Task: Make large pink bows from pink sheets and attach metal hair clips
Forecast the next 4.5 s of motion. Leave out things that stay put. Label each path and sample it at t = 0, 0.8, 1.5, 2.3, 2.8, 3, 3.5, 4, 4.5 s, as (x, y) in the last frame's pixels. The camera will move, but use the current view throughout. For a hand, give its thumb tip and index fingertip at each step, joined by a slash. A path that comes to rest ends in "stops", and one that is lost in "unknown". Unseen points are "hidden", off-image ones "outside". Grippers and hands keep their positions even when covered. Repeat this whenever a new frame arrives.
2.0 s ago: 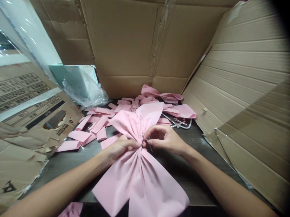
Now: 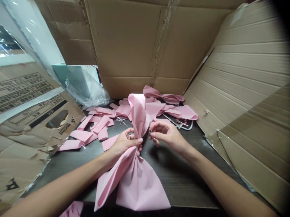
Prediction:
large pink bow: (137, 145) (139, 149) (141, 152) (134, 132) (136, 133) (136, 133) (135, 127) (122, 117) (123, 108)
folded pink strip: hidden hidden (104, 105) (147, 127) (146, 129) (146, 129) (148, 125) hidden hidden
right hand: (150, 135)/(151, 132) (121, 127)/(119, 132) (112, 108)/(111, 111) (155, 126)/(151, 124) (157, 132)/(145, 128) (153, 135)/(141, 127) (156, 126)/(151, 122) (158, 121)/(156, 119) (162, 115)/(160, 115)

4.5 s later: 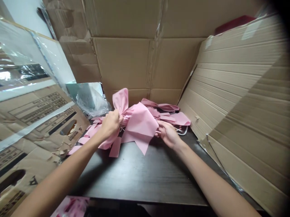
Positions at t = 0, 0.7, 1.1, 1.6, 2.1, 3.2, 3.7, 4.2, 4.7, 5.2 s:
large pink bow: (123, 117) (112, 63) (123, 85) (137, 113) (139, 118) hidden hidden (142, 138) (140, 138) (139, 137)
folded pink strip: hidden (168, 111) (167, 108) (152, 125) (149, 126) (154, 121) (149, 129) (153, 132) (148, 133) (146, 133)
left hand: (121, 115)/(120, 118) (116, 66)/(109, 62) unknown
right hand: (156, 122)/(155, 122) (168, 117)/(169, 112) (166, 117)/(169, 109) (159, 123)/(156, 123) (156, 124)/(154, 123) (162, 121)/(158, 119) (142, 146)/(135, 136) (156, 129)/(149, 120) (152, 129)/(150, 127) (147, 134)/(148, 134)

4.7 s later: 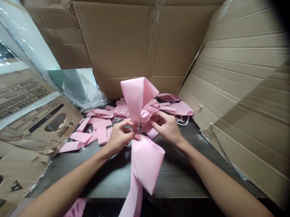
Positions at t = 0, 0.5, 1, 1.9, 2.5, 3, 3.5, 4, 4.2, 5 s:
left hand: (139, 133)/(135, 130) (139, 132)/(138, 121) (141, 137)/(140, 119) (139, 137)/(142, 117) (142, 136)/(138, 114) (139, 135)/(136, 114) (138, 134)/(136, 112) (143, 139)/(140, 116) stops
right hand: (152, 121)/(150, 118) (147, 127)/(148, 126) (147, 125)/(149, 126) (140, 136)/(142, 140) (139, 149)/(136, 149) (148, 125)/(145, 122) (149, 125)/(145, 121) (143, 130)/(143, 127) stops

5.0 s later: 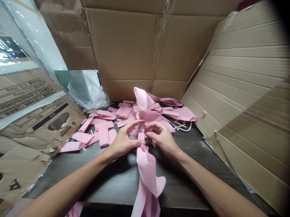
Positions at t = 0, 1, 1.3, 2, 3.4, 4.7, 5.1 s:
folded pink strip: (147, 131) (149, 129) (147, 132) (148, 136) (147, 137) stops
left hand: (146, 143)/(144, 121) (145, 142)/(145, 123) (144, 141)/(144, 123) (143, 143)/(148, 126) stops
right hand: (146, 133)/(147, 130) (145, 133)/(146, 123) (147, 131)/(150, 131) (145, 133)/(148, 136) (146, 135)/(149, 137) (147, 133)/(152, 135) (146, 134)/(149, 136)

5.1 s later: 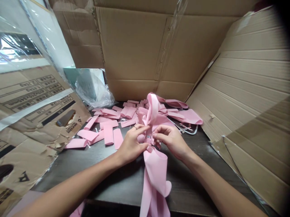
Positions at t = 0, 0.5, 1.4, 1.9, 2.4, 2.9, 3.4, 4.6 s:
folded pink strip: (152, 138) (143, 139) (142, 135) (143, 139) (143, 137) (143, 136) (146, 136) (149, 139)
left hand: (150, 143)/(153, 127) (150, 143)/(154, 127) (150, 138)/(145, 122) (148, 134)/(147, 137) (148, 130)/(143, 127) (155, 141)/(152, 140) (154, 139)/(148, 138) (156, 138)/(151, 138)
right hand: (152, 134)/(156, 136) (150, 134)/(152, 138) (149, 135)/(149, 131) (148, 138)/(149, 136) (148, 137)/(149, 135) (149, 135)/(152, 136) (151, 133)/(153, 133) (154, 132)/(153, 132)

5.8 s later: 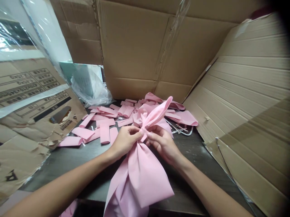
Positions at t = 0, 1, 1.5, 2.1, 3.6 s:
left hand: (145, 133)/(147, 135) (148, 139)/(145, 133) (149, 138)/(148, 136) (148, 132)/(150, 130) (149, 136)/(148, 134)
right hand: (147, 133)/(148, 130) (146, 135)/(148, 141) (147, 131)/(149, 137) (150, 129)/(152, 134) (147, 132)/(151, 134)

